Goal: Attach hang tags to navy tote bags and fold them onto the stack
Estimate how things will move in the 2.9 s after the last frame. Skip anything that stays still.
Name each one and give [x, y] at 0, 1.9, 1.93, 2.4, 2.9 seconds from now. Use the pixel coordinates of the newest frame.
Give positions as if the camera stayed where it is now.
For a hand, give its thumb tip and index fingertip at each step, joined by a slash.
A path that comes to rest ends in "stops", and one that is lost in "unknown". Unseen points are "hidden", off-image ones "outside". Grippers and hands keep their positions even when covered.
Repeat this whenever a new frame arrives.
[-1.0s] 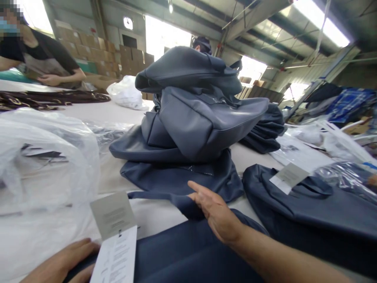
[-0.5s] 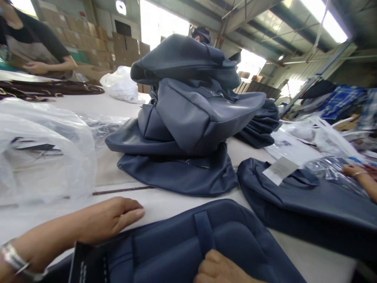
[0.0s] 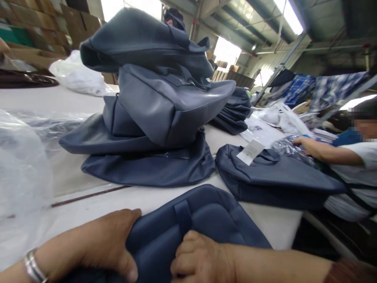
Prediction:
navy tote bag with hang tag: [180, 240] [309, 155] [303, 156] [265, 176] [272, 164]
right hand: outside [361, 176]/[347, 167] [353, 178]/[339, 169] [307, 196]/[295, 187] [326, 182]/[313, 173]

